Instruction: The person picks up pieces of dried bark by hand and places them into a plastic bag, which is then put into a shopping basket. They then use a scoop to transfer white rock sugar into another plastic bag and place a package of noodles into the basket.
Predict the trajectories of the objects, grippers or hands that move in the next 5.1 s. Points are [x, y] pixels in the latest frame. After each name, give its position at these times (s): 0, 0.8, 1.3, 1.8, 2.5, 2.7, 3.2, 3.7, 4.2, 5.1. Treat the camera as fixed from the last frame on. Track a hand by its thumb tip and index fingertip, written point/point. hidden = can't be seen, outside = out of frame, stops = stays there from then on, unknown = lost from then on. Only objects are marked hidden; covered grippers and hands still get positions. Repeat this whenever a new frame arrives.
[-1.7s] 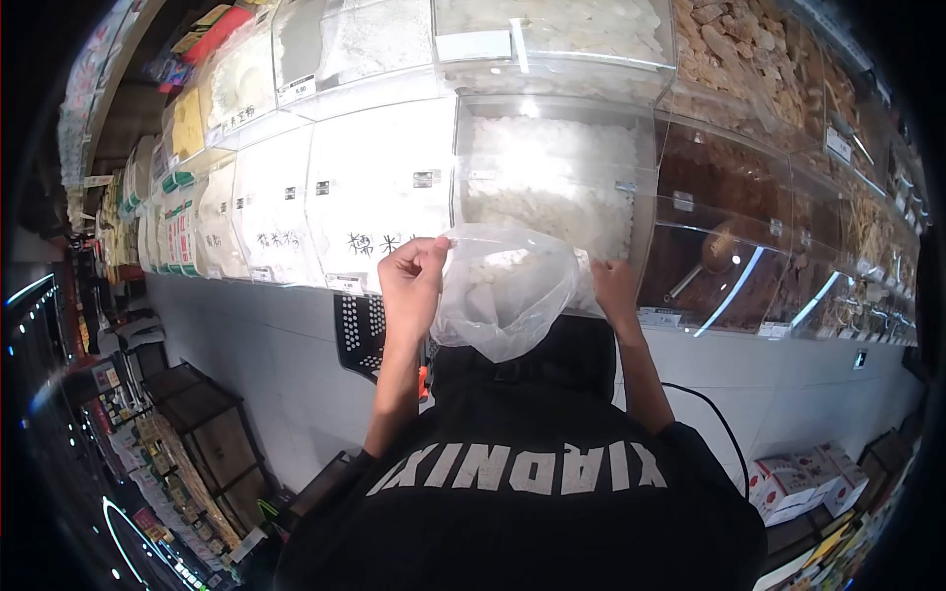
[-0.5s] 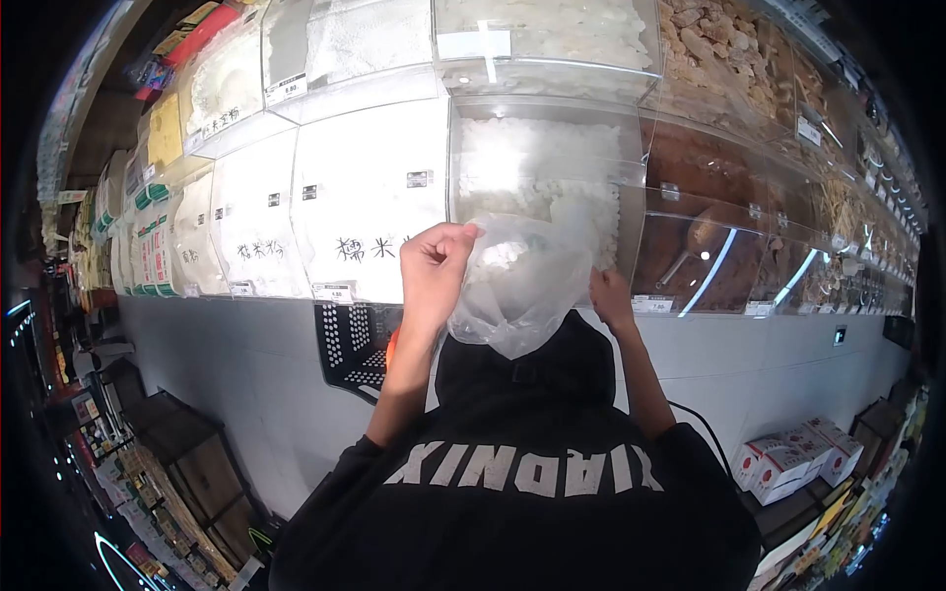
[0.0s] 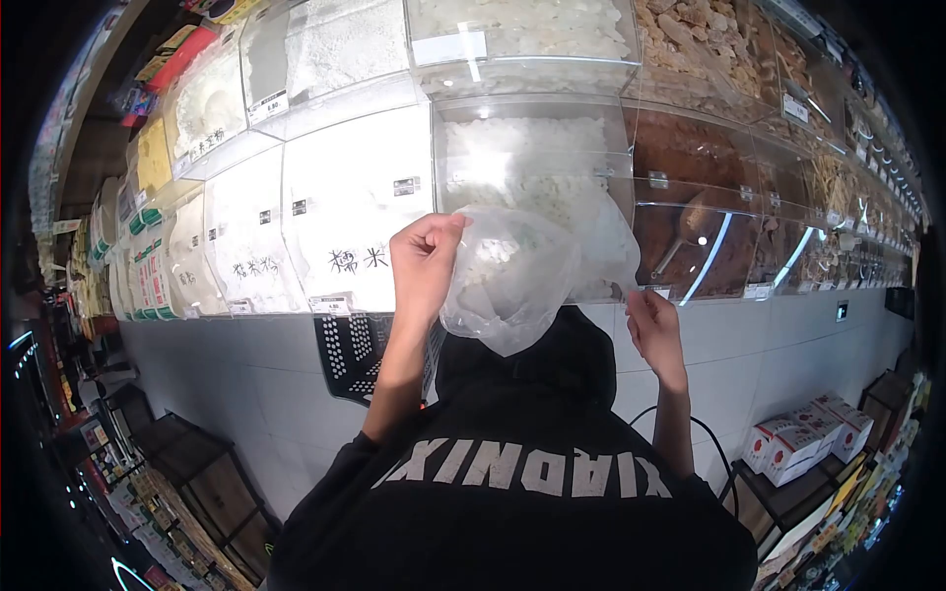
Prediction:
clear plastic bag of white rock sugar: [507, 278] [499, 285] [490, 289] [477, 285] [487, 290] [471, 291] [497, 291] [509, 312] [434, 428] [326, 416]
translucent plastic scoop: [609, 244] [505, 289] [504, 298] [596, 231] hidden hidden hidden hidden hidden hidden
left hand: [462, 219]/[473, 228] [451, 232]/[464, 234] [436, 237]/[447, 241] [420, 234]/[431, 240] [410, 338]/[400, 343] [441, 353]/[438, 372] [486, 355]/[472, 370] [473, 373]/[490, 396] [415, 462]/[429, 461] [338, 464]/[348, 465]
right hand: [633, 294]/[635, 318] [525, 321]/[548, 325] [535, 306]/[556, 301] [645, 288]/[627, 301] [543, 208]/[557, 197] [441, 240]/[439, 193] [470, 243]/[478, 236] [497, 242]/[511, 235] [374, 379]/[408, 372] [276, 395]/[282, 386]

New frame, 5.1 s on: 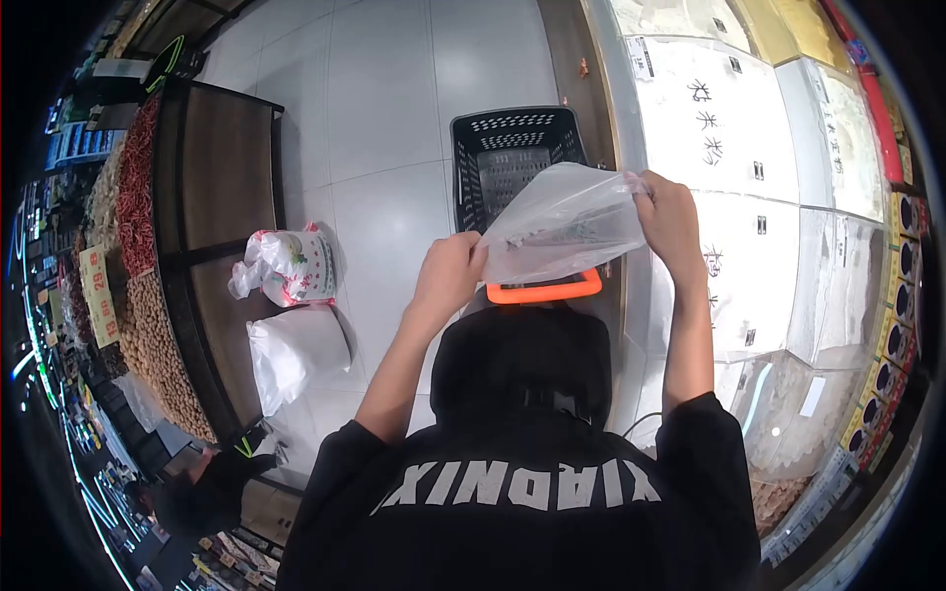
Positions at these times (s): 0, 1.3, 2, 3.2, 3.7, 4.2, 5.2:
clear plastic bag of white rock sugar: [562, 225] [506, 185] outside stops
black shopping basket with orange handle: [514, 163] [514, 163] [514, 163] [527, 187] [524, 178] [523, 123] [501, 27]
left hand: [488, 247]/[484, 259] [487, 216]/[487, 217] [522, 225]/[516, 235] [539, 305]/[535, 294] [541, 288]/[535, 281] [527, 219]/[519, 215] [507, 73]/[499, 76]
right hand: [636, 184]/[644, 194] [533, 171]/[536, 175] [530, 208]/[537, 213] [561, 301]/[566, 290] [565, 286]/[570, 278] [553, 221]/[560, 214] [533, 81]/[539, 78]

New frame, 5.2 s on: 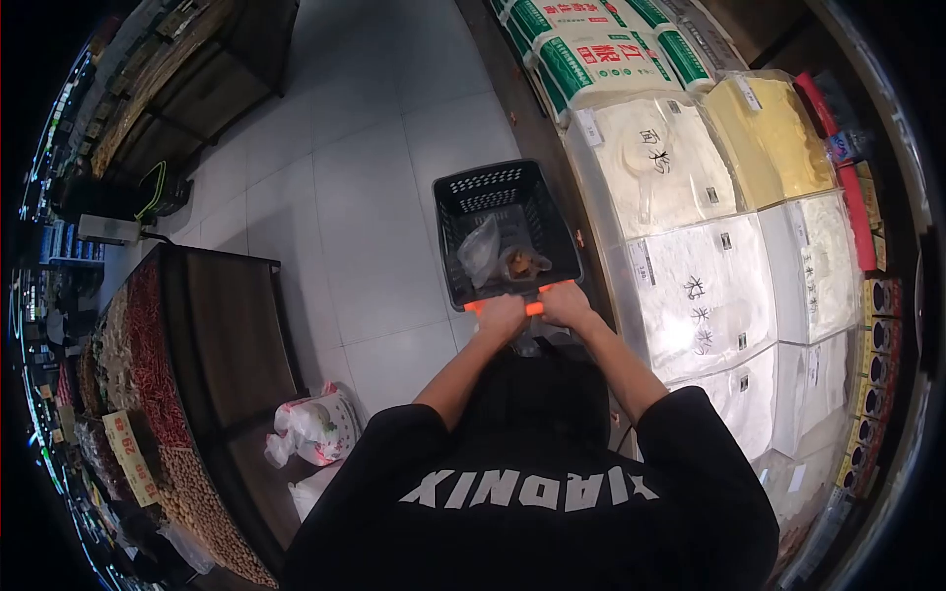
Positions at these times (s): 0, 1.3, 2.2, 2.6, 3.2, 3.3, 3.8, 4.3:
black shopping basket with orange handle: [506, 236] [481, 119] [458, 64] [455, 56] [445, 45] [446, 45] [450, 44] [453, 44]
left hand: [526, 315]/[517, 315] [488, 175]/[480, 178] [468, 99]/[460, 101] [466, 89]/[459, 92] [489, 68]/[481, 72] [495, 62]/[486, 66] [515, 41]/[506, 50] [521, 37]/[517, 48]
right hand: [549, 314]/[552, 307] [508, 174]/[514, 170] [487, 101]/[490, 99] [485, 90]/[487, 87] [502, 58]/[500, 47] [508, 55]/[510, 43] [500, 69]/[505, 67] [518, 59]/[526, 63]

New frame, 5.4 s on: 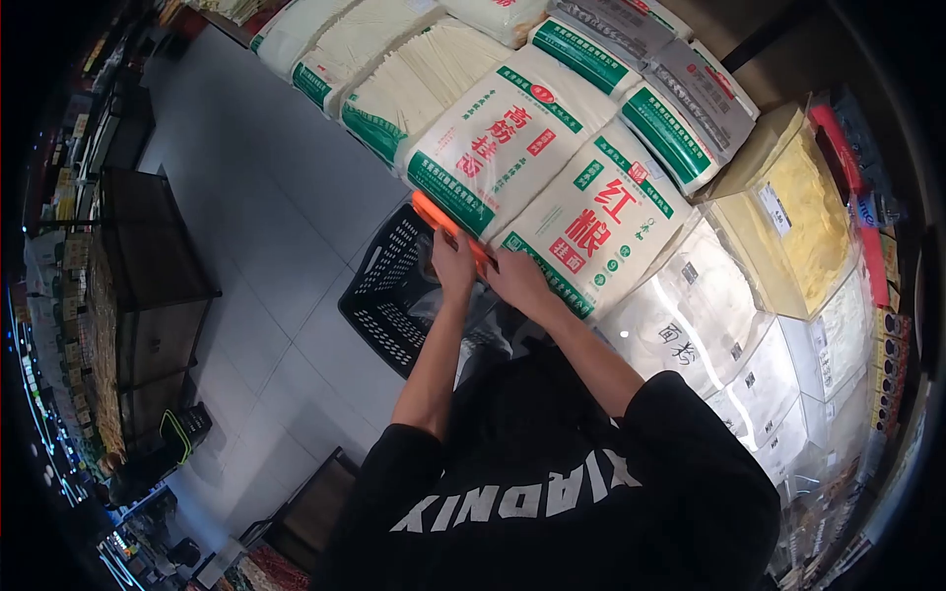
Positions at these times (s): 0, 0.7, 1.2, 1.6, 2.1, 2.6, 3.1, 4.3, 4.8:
gray package of noodles: [704, 95] [698, 91] [713, 115] [698, 117] [654, 143] [588, 210] [506, 285] [415, 373] [402, 326]
left hand: [467, 230]/[454, 226] [659, 140]/[660, 141] [707, 88]/[705, 69] [696, 100]/[694, 75] [644, 144]/[649, 113] [543, 218]/[519, 198] [468, 287]/[489, 274] [404, 379]/[425, 379] [391, 340]/[410, 346]
right hand: [497, 263]/[507, 266] [713, 78]/[723, 78] [716, 74]/[726, 81] [709, 80]/[717, 92] [657, 112]/[671, 124] [586, 173]/[606, 176] [488, 257]/[517, 252] [407, 371]/[416, 368] [397, 322]/[406, 319]

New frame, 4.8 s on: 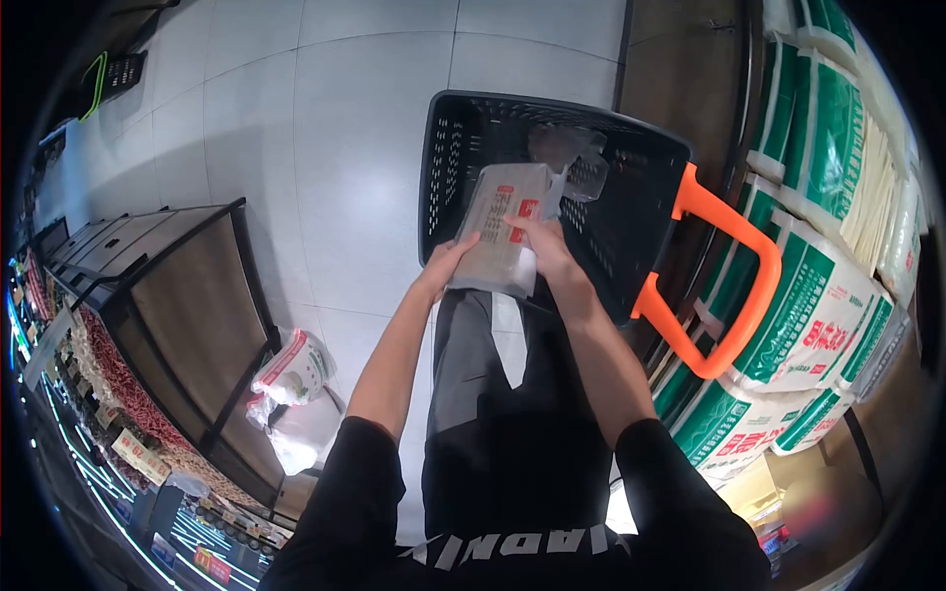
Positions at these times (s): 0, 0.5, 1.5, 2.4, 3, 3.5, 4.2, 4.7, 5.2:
black shopping basket with orange handle: [562, 199] [562, 199] [562, 199] [525, 234] [393, 236] [329, 261] [350, 196] [389, 241] [437, 313]
gray package of noodles: [506, 225] [500, 158] [488, 221] stops
left hand: [479, 233]/[479, 244] [467, 159]/[471, 162] [581, 265]/[588, 263] [709, 368]/[693, 343] [586, 316]/[568, 296] [436, 269]/[436, 255] [392, 137]/[404, 146] [412, 139]/[428, 150] [437, 258]/[450, 256]
right hand: [509, 218]/[513, 216] [513, 141]/[521, 144] [632, 192]/[638, 190] [725, 259]/[743, 235] [546, 173]/[560, 135] [389, 216]/[347, 200] [366, 105]/[362, 100] [358, 136]/[347, 137] [394, 239]/[384, 239]

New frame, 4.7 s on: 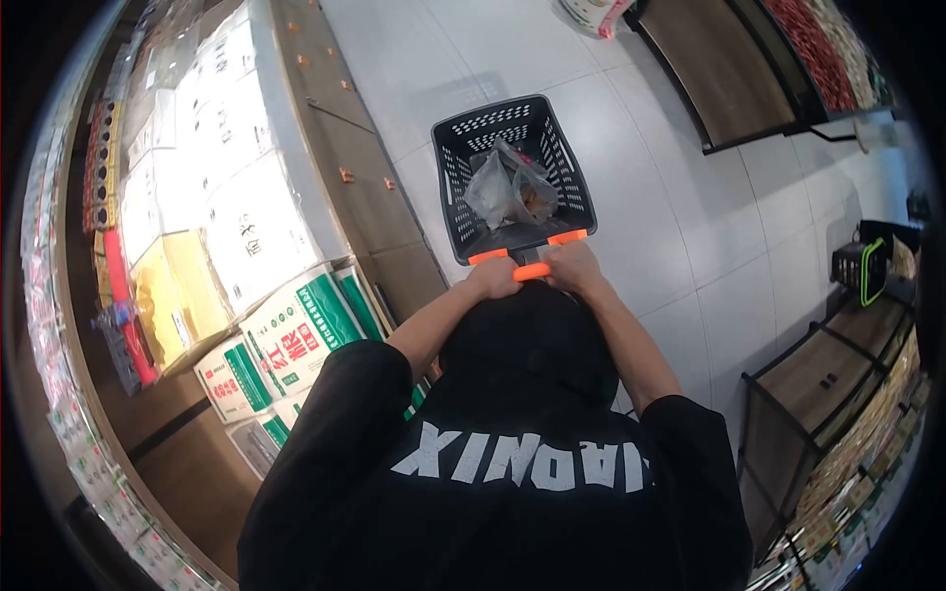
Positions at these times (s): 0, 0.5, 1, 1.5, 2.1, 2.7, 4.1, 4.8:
black shopping basket with orange handle: [511, 177] [439, 148] [418, 115] [402, 82] [386, 65] [361, 39] [338, 8] [326, 0]
left hand: [521, 284]/[514, 275] [461, 235]/[458, 233] [448, 186]/[442, 187] [427, 137]/[418, 142] [404, 108]/[402, 111] [376, 60]/[379, 64] [349, 20]/[348, 25] [334, 7]/[331, 12]
right hand: [552, 271]/[559, 265] [494, 219]/[501, 213] [476, 166]/[481, 159] [441, 124]/[446, 122] [417, 98]/[427, 95] [393, 51]/[402, 50] [357, 14]/[367, 11] [335, 4]/outside

